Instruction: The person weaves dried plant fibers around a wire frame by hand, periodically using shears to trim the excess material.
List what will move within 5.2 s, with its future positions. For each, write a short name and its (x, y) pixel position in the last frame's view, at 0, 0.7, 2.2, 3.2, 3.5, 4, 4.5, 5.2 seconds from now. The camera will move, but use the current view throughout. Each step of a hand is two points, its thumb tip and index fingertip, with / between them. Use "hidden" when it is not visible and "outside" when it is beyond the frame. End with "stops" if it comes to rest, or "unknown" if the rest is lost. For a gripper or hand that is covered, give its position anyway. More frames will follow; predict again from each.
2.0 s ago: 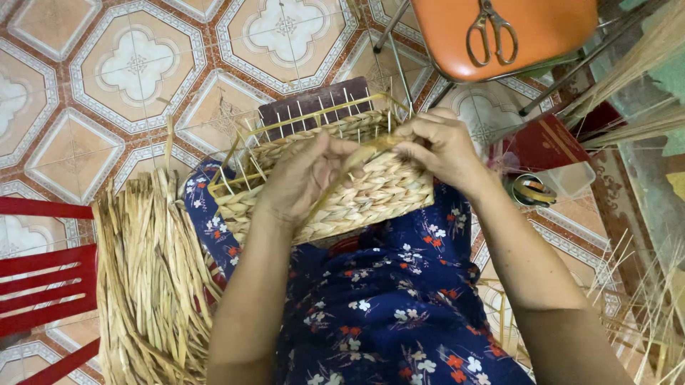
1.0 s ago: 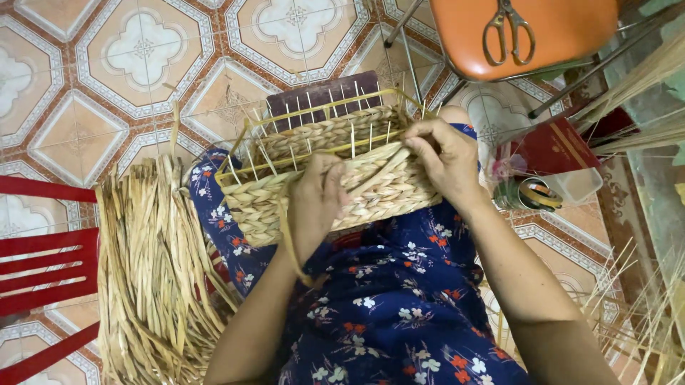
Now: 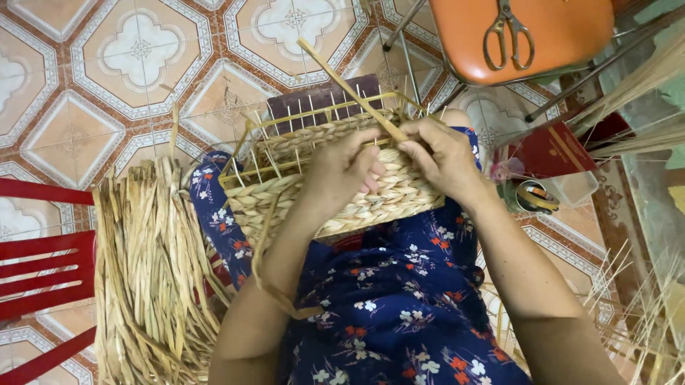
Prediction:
long dried fiber strand: (259, 246) (283, 254) (285, 180) (267, 208) (324, 174) (287, 234) (285, 246) (219, 214)
short dried fiber strand: (351, 91) (307, 172) hidden (363, 174) (361, 151) (359, 116) (327, 167) (350, 178)
left hand: (375, 150)/(381, 133) (387, 169)/(380, 148) (383, 153)/(379, 146) (346, 189)/(342, 179) (313, 157)/(342, 155) (367, 150)/(367, 129) (336, 171)/(330, 162) (322, 192)/(311, 176)
right hand: (402, 144)/(404, 132) (396, 149)/(388, 140) (395, 151)/(396, 145) (406, 133)/(402, 140) (373, 160)/(373, 150) (379, 146)/(382, 139) (365, 160)/(358, 154) (358, 172)/(353, 158)

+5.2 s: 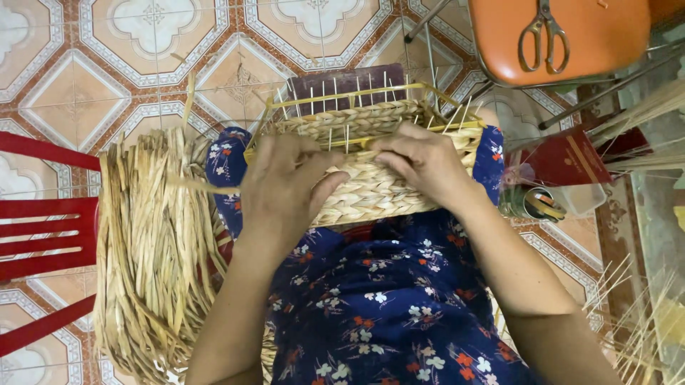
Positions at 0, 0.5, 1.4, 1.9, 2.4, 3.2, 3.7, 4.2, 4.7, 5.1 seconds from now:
long dried fiber strand: (236, 190) (304, 136) (379, 252) (346, 221) (379, 151) (368, 147) (283, 238) (250, 236) (261, 211) (349, 160)
short dried fiber strand: (370, 165) (389, 176) (379, 183) (373, 188) (373, 188) (373, 188) (373, 188) (373, 188) (373, 188) hidden
left hand: (343, 177)/(335, 159) (386, 184)/(377, 181) (385, 160)/(380, 155) (382, 166)/(381, 152) (379, 161)/(374, 150) (364, 157)/(354, 150) (122, 307)/(139, 304) (305, 206)/(298, 184) (299, 231)/(307, 231) (338, 166)/(337, 170)
right hand: (378, 159)/(374, 144) (391, 148)/(389, 136) (391, 98)/(379, 98) (384, 141)/(363, 141) (387, 140)/(376, 139) (373, 138)/(360, 139) (376, 140)/(365, 142) (449, 67)/(441, 65) (422, 133)/(416, 123) (379, 164)/(373, 147)

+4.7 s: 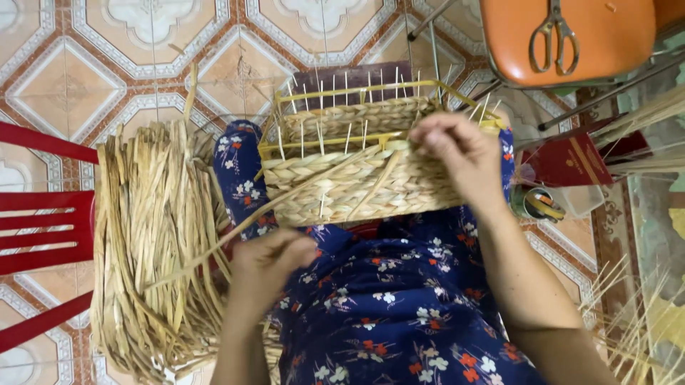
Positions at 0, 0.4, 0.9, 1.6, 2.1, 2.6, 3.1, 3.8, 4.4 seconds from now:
long dried fiber strand: (262, 212) (351, 161) (279, 232) (329, 186) (311, 206) stops
wide dried fiber strand: hidden hidden hidden hidden hidden (140, 168) (287, 228) (326, 192) (320, 113)
left hand: (301, 232)/(309, 232) (340, 167)/(338, 170) (368, 147)/(368, 139) (314, 161)/(306, 146) (207, 210)/(197, 209) (132, 191)/(120, 173) (353, 229)/(343, 204) (239, 235)/(243, 216) (119, 192)/(100, 173)
right hand: (427, 134)/(420, 124) (383, 166)/(377, 149) (383, 140)/(386, 137) (382, 142)/(383, 131) (421, 147)/(420, 144) (421, 161)/(416, 156) (378, 212)/(381, 198) (436, 162)/(442, 158) (536, 105)/(540, 109)

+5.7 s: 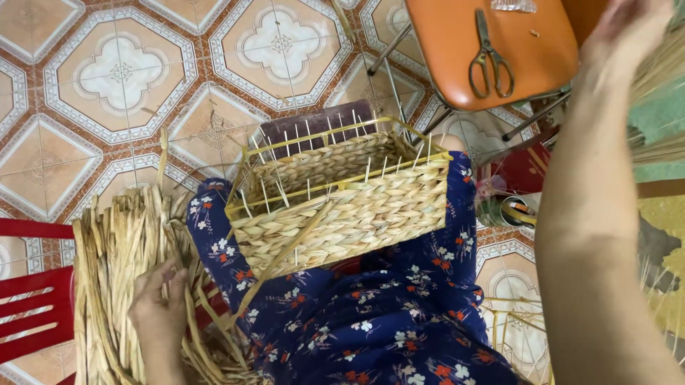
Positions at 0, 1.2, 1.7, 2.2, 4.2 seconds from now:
flat dried fiber strand: hidden (151, 265) (118, 319) (590, 59) hidden
left hand: (183, 275)/(177, 260) (174, 257)/(166, 257) (236, 239)/(245, 222) (161, 248)/(155, 239) (141, 276)/(145, 268)

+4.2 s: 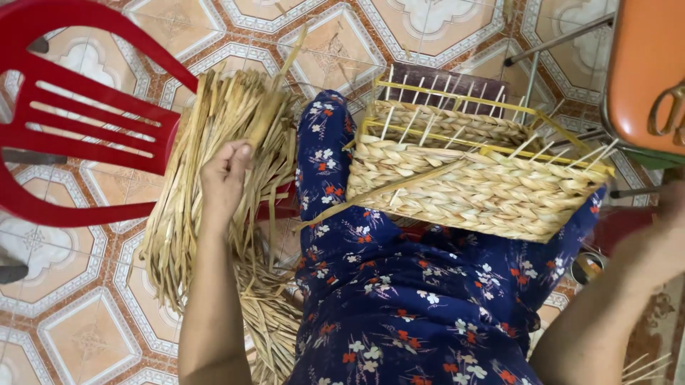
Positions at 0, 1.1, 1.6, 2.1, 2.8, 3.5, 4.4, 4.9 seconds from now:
woven basket on wire frame: (476, 164) (488, 168) (481, 166) (486, 165) (495, 169) (488, 166) (478, 167) (486, 167)
long dried fiber strand: (380, 190) (460, 171) (461, 174) (464, 164) (458, 162) (416, 187) (372, 112) (430, 162)
long golden fiber strand: (257, 130) (374, 173) (372, 167) (362, 187) (355, 81) (365, 138) (398, 158) (374, 127)
left hand: (245, 150)/(250, 145) (456, 170)/(465, 158) (468, 170)/(471, 151) (455, 197)/(470, 159) (459, 165)/(453, 154) (414, 152)/(409, 142) (427, 178)/(421, 158) (437, 146)/(437, 131)
right hand: (678, 201)/(666, 192) (484, 166)/(496, 143) (480, 184)/(491, 182) (480, 140)/(491, 138) (471, 155)/(477, 150) (461, 156)/(466, 156) (428, 150)/(433, 151) (455, 144)/(459, 139)

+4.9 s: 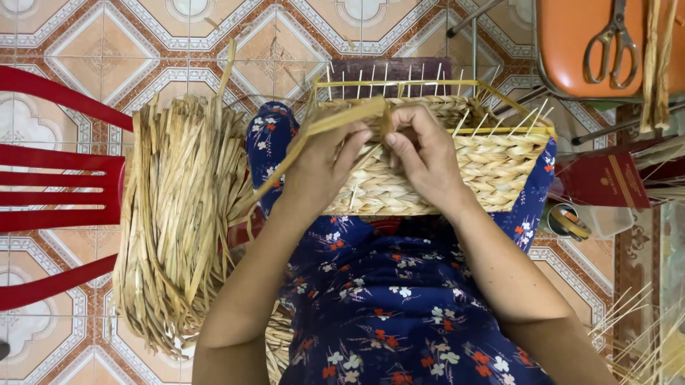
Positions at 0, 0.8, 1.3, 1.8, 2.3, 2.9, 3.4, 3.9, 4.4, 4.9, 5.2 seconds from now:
long dried fiber strand: (366, 156) (346, 153) (350, 156) (304, 180) (273, 171) (263, 153) (298, 149) (327, 155) (284, 176) (305, 158) (235, 94)
long golden fiber strand: (305, 134) (338, 187) (341, 173) (286, 105) (321, 172) (328, 168) (181, 150) (227, 151) (238, 157) (232, 155) (213, 159)
left hand: (368, 139)/(364, 126) (332, 160)/(323, 150) (345, 186)/(337, 166) (303, 127)/(324, 115) (346, 169)/(344, 156) (324, 187)/(317, 162) (304, 166)/(286, 150) (329, 163)/(329, 153) (270, 156)/(260, 148) (276, 163)/(270, 150) (293, 164)/(275, 139)
right hand: (388, 133)/(390, 128) (366, 142)/(375, 140) (397, 125)/(398, 119) (354, 142)/(357, 133) (344, 147)/(341, 143) (375, 125)/(375, 128) (329, 143)/(334, 134) (336, 138)/(335, 138) (325, 136)/(329, 136) (310, 157)/(309, 138) (314, 139)/(314, 129)

